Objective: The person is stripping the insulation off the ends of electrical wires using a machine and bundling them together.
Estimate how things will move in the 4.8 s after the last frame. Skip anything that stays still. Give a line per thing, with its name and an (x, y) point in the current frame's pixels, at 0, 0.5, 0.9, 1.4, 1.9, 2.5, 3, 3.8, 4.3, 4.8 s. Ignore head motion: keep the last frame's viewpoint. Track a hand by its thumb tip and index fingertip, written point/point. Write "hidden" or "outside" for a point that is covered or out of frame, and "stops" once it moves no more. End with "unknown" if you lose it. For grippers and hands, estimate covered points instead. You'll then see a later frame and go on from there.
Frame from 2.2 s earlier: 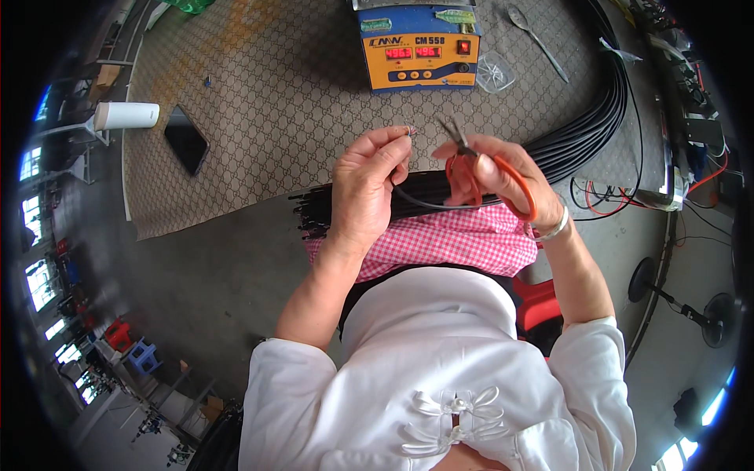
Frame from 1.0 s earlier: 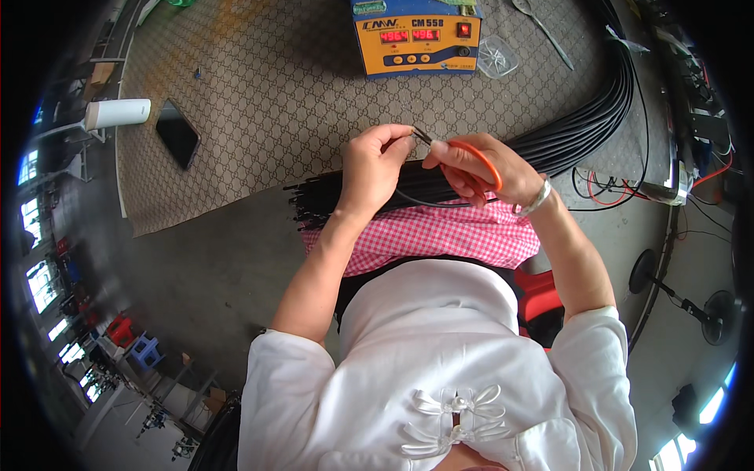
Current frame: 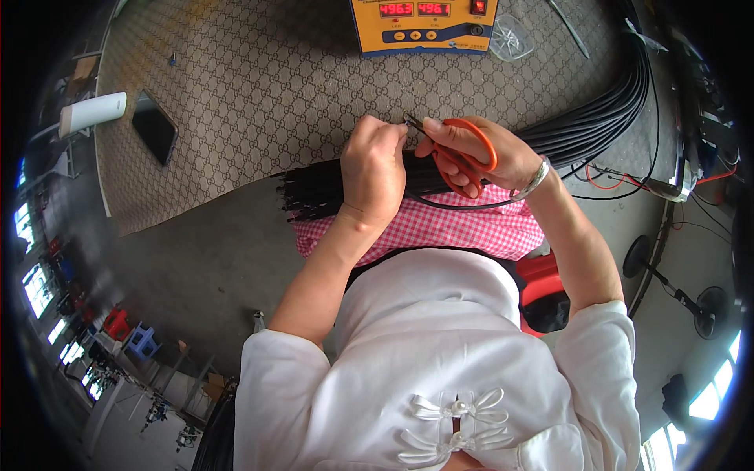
orange-handled scissors: (454, 146) (454, 142) (455, 140) (478, 109) (500, 105) stops
single black cable: (470, 209) (471, 206) (474, 217) (495, 231) (514, 246) (554, 290) (558, 335) (618, 365) (630, 338) (596, 234)
right hand: (433, 116)/(429, 158) (427, 114)/(437, 157) (426, 115)/(439, 155) (477, 108)/(483, 85) (448, 184)/(443, 167) (464, 186)/(452, 178) (472, 208)/(456, 205) (477, 197)/(493, 194) (493, 211)/(506, 207) (594, 160)/(593, 156)

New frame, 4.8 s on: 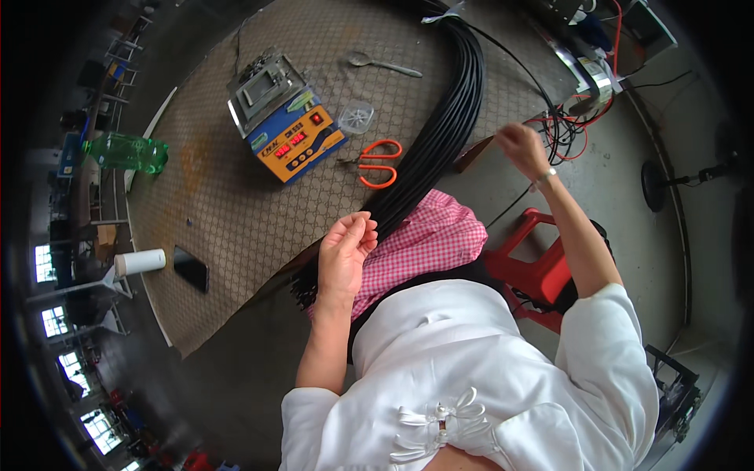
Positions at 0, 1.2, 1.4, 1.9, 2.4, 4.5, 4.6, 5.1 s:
single black cable: (525, 192) (532, 79) stops
single black cable: hidden (458, 158) (469, 154) (471, 148) (485, 168) (446, 166) (446, 166) (455, 173)
left hand: (361, 220)/(367, 214) (360, 251)/(373, 238) (375, 244)/(378, 237) (340, 279)/(349, 274) (346, 250)/(343, 249) (330, 207)/(337, 198) stops
right hand: (496, 140)/(497, 138) (489, 230)/(495, 226) (438, 219)/(442, 211) (385, 247)/(386, 239) (385, 241)/(379, 238) (370, 208)/(367, 218) (370, 208)/(367, 218) (374, 209)/(377, 206)

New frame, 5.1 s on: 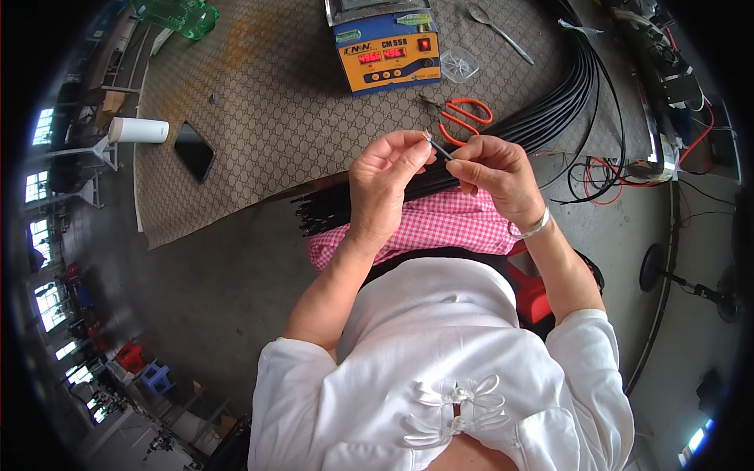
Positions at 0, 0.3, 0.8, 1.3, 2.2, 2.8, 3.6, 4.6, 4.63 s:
single black cable: (558, 175) (559, 176) (560, 178) (559, 184) (557, 171) (556, 170) (558, 168) (552, 152) (551, 151)
left hand: (422, 144)/(426, 137) (421, 144)/(425, 136) (422, 143)/(427, 137) (423, 142)/(426, 137) (412, 126)/(428, 129) (407, 127)/(429, 136) (414, 119)/(433, 134) (411, 111)/(426, 125) (412, 111)/(425, 124)
right hand: (456, 165)/(458, 164) (456, 165)/(459, 165) (455, 160)/(460, 155) (456, 163)/(466, 155) (455, 154)/(458, 157) (455, 156)/(454, 159) (470, 146)/(459, 157) (464, 135)/(459, 145) (463, 135)/(458, 145)

